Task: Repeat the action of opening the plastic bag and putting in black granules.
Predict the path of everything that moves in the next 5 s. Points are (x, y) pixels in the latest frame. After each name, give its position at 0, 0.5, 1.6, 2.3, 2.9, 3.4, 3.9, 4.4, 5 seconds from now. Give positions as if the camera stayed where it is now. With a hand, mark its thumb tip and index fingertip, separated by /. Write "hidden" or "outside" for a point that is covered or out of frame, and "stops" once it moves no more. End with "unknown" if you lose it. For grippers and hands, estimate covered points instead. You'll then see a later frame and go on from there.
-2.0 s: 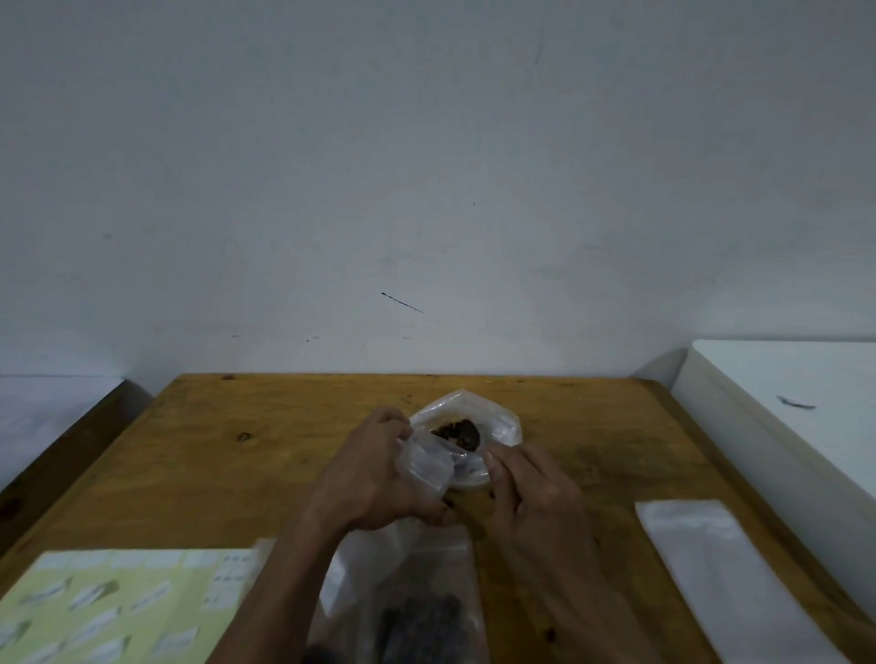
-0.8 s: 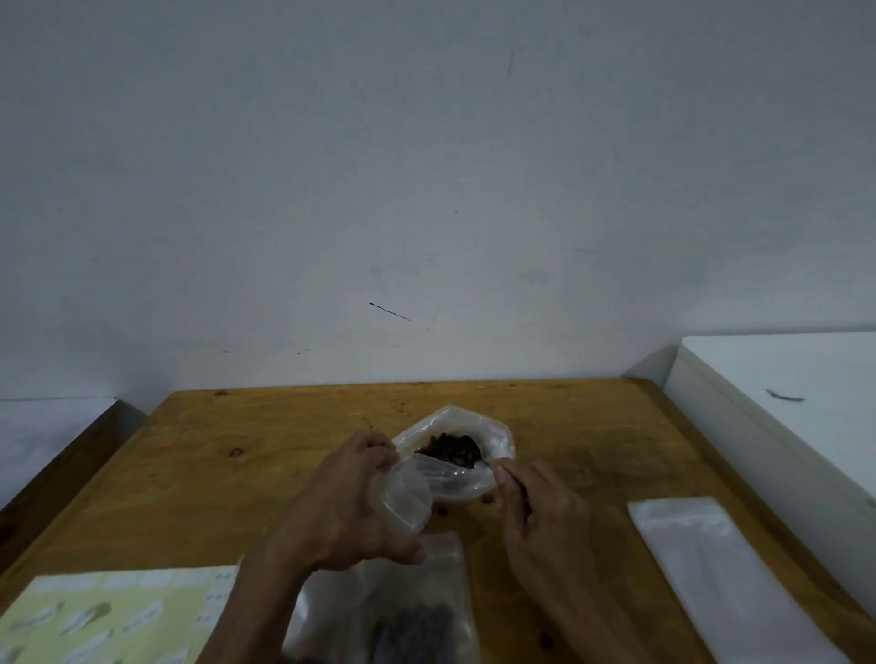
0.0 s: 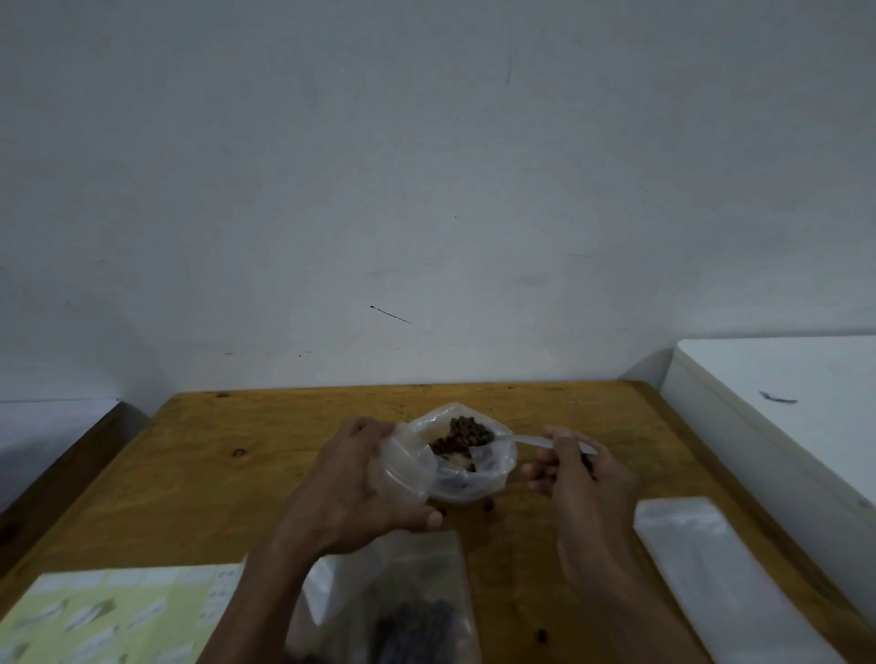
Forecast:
small frosted zip pouch: (376, 537) (380, 533) (382, 544) (380, 539) (380, 537) (378, 538) (365, 528) (380, 500) (370, 531)
metal spoon: (517, 438) (463, 432) (518, 440) (478, 460) (493, 480) (508, 440) (489, 431) hidden hidden
left hand: (441, 519)/(401, 416) (448, 502)/(414, 417) (444, 518)/(398, 421) (447, 511)/(413, 432) (444, 511)/(407, 425) (442, 517)/(399, 424) (430, 494)/(379, 408) (433, 472)/(367, 385) (347, 440)/(356, 452)
right hand: (560, 432)/(542, 429) (496, 423)/(477, 421) (558, 429)/(541, 430) (492, 471)/(480, 457) (515, 469)/(502, 464) (546, 433)/(529, 433) (516, 426)/(502, 420) (409, 432)/(412, 422) (386, 448)/(398, 438)

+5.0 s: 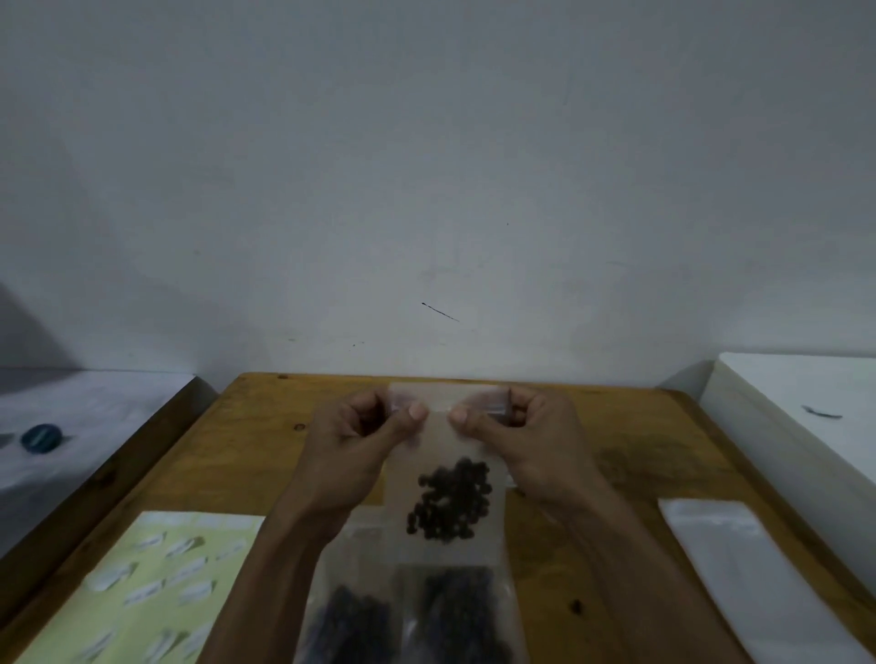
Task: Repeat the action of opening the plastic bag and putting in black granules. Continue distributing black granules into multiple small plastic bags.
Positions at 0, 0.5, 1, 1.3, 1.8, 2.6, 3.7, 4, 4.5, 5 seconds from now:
small frosted zip pouch: (446, 475) (410, 511) (340, 618) (350, 611) (381, 590) stops
small frosted zip pouch: (756, 582) (756, 582) (756, 582) (756, 582) (756, 582) (743, 582) (773, 582) (769, 547) (548, 459) (491, 443)
left hand: (420, 407)/(424, 419) (379, 430)/(379, 454) (345, 518)/(316, 528) (341, 514)/(311, 484) (475, 454)/(455, 437) (708, 539)/(674, 489) (694, 497)/(703, 499) (709, 455)/(717, 463) (568, 376)/(544, 414) (489, 385)/(488, 419)
right hand: (452, 416)/(460, 411) (439, 442)/(448, 419) (381, 527)/(387, 493) (375, 521)/(390, 477) (535, 464)/(537, 444) (729, 535)/(775, 514) (775, 499)/(799, 500) (787, 465)/(795, 448) (548, 434)/(548, 411) (501, 426)/(478, 407)

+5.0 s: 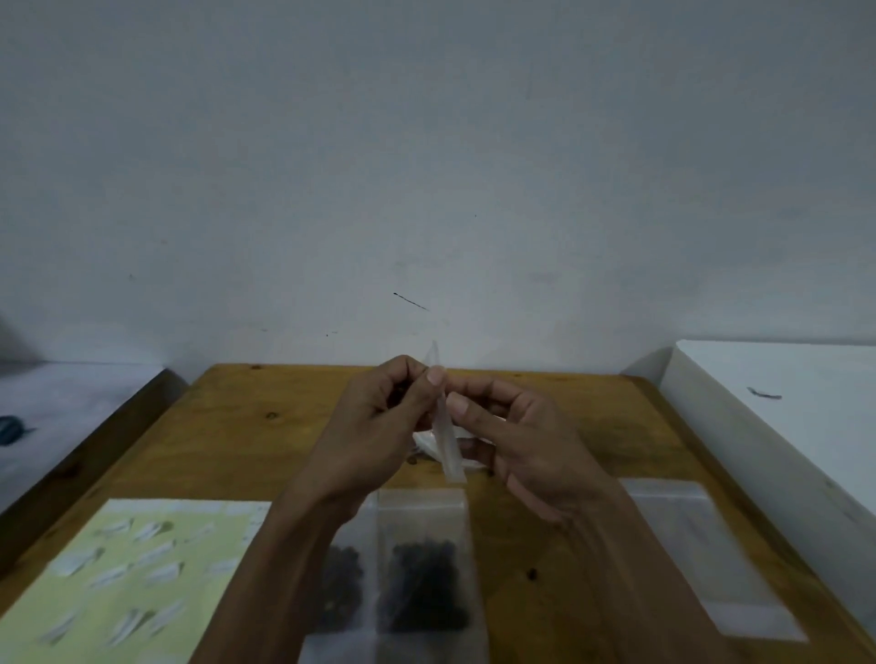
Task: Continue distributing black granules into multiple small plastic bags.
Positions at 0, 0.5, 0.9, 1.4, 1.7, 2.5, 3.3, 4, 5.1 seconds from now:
small frosted zip pouch: (443, 418) (425, 414) (412, 398) (431, 402) (419, 411) (386, 436) (398, 466) (397, 477) (400, 481)
metal spoon: (500, 442) (500, 442) (500, 442) (500, 442) (500, 442) (500, 442) (491, 430) (483, 418) (495, 429)
rolled-down plastic bag of black granules: (441, 446) (441, 446) (441, 446) (441, 446) (441, 446) (441, 446) (467, 409) (470, 425) (470, 425)
left hand: (442, 364)/(444, 397) (429, 360)/(427, 400) (416, 370)/(408, 413) (402, 386)/(389, 424) (400, 397)/(372, 421) (427, 467)/(400, 386) (458, 464)/(431, 421) (458, 474)/(430, 440) (448, 484)/(427, 417)
right hand: (454, 402)/(435, 387) (430, 386)/(415, 384) (434, 380)/(434, 385) (465, 363)/(459, 370) (444, 396)/(411, 382) (517, 416)/(546, 406) (509, 398)/(508, 387) (496, 400)/(488, 388) (496, 473)/(485, 445)

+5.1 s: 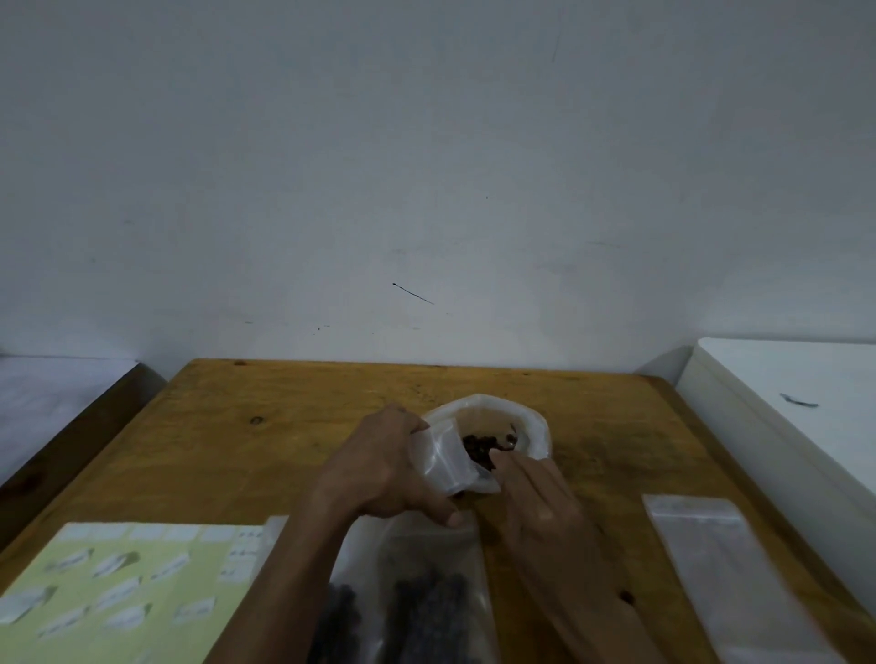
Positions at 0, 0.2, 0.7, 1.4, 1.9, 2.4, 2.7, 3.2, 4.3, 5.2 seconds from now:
metal spoon: (511, 445) (495, 448) (524, 449) (528, 479) (552, 451) (520, 421) (514, 449) (510, 473) (530, 431) (500, 475)
left hand: (459, 513)/(433, 430) (460, 514)/(432, 427) (461, 519)/(428, 428) (469, 514)/(429, 423) (463, 518)/(425, 418) (461, 505)/(422, 414) (465, 517)/(432, 432) (464, 515)/(436, 451) (469, 497)/(423, 421) (469, 499)/(418, 424)
right hand: (512, 496)/(498, 462) (511, 498)/(491, 460) (545, 461)/(536, 441) (562, 465)/(548, 460) (602, 440)/(590, 431) (567, 410)/(540, 392) (527, 467)/(513, 443) (535, 459)/(518, 453) (558, 423)/(540, 406) (530, 455)/(514, 454)

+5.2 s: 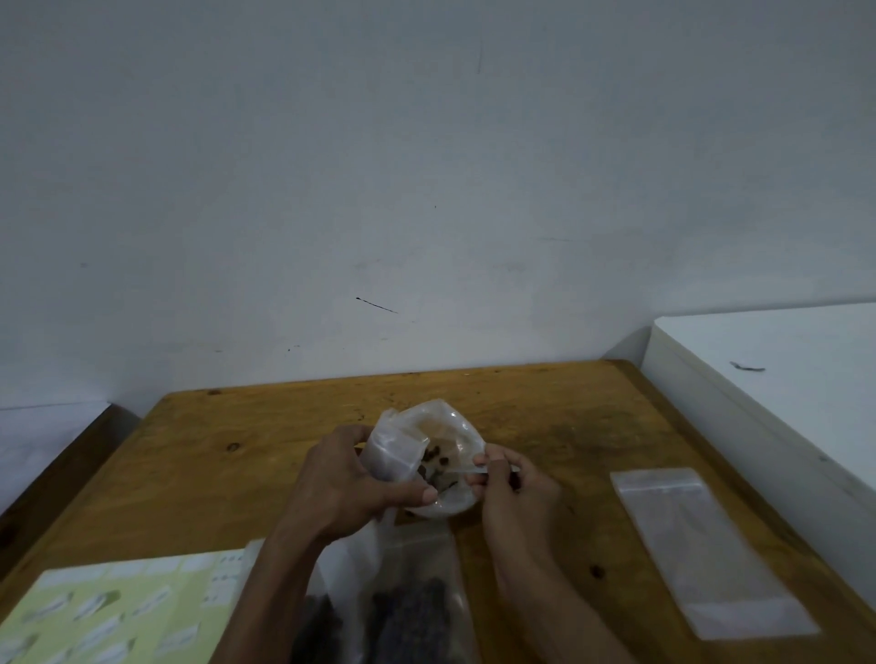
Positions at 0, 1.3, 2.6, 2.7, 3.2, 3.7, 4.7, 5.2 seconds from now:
small frosted zip pouch: (372, 518) (365, 504) (371, 492) (371, 502) (399, 579) (419, 623) (415, 602) (415, 602)
small frosted zip pouch: (704, 550) (704, 550) (704, 550) (704, 550) (704, 550) (704, 550) (688, 552) (719, 501)
metal spoon: (468, 470) (474, 447) hidden hidden hidden (468, 446) stops
left hand: (435, 495)/(387, 431) (427, 479)/(377, 421) (346, 430)/(360, 430) (353, 433)/(367, 429) (349, 474)/(357, 494) (382, 527)/(352, 539) (642, 497)/(605, 475) (672, 432)/(624, 408)
right hand: (495, 447)/(479, 448) (497, 435)/(488, 419) (376, 436)/(387, 413) (376, 446)/(390, 416) (421, 480)/(423, 451) (419, 531)/(435, 490) (665, 482)/(708, 481) (720, 426)/(734, 424)

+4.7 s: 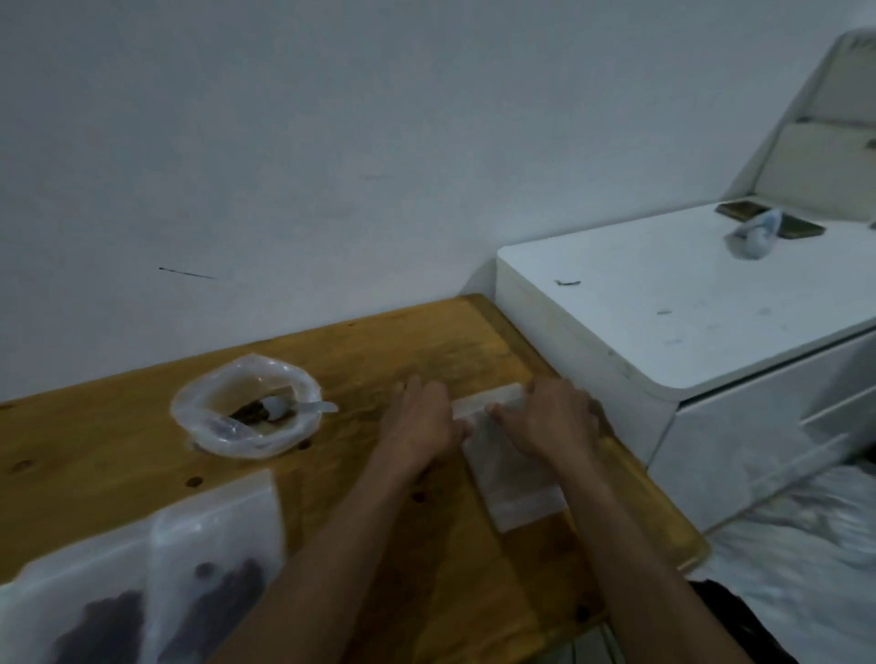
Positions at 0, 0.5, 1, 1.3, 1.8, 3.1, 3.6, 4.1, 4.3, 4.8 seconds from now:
small frosted zip pouch: (509, 459) (503, 409) (177, 416) outside outside (43, 488) (139, 478) (140, 488) (135, 485) (125, 495)
metal spoon: (298, 407) (298, 407) (298, 407) (298, 407) (298, 407) (298, 407) (275, 398) (273, 408) (284, 414) (291, 410)
left hand: (472, 419)/(444, 406) (471, 354)/(433, 340) (180, 309)/(237, 354) outside/(56, 399) (41, 370)/(73, 422) (143, 481)/(112, 383) (209, 470)/(194, 398) (204, 481)/(185, 403) (208, 474)/(187, 397) (193, 491)/(178, 410)
right hand: (486, 401)/(529, 392) (509, 341)/(518, 336) (180, 370)/(214, 336) (28, 385)/(37, 389) (75, 383)/(94, 403) (276, 382)/(320, 355) (279, 384)/(275, 369) (279, 409)/(274, 400) (300, 400)/(282, 412) (313, 398)/(298, 400)

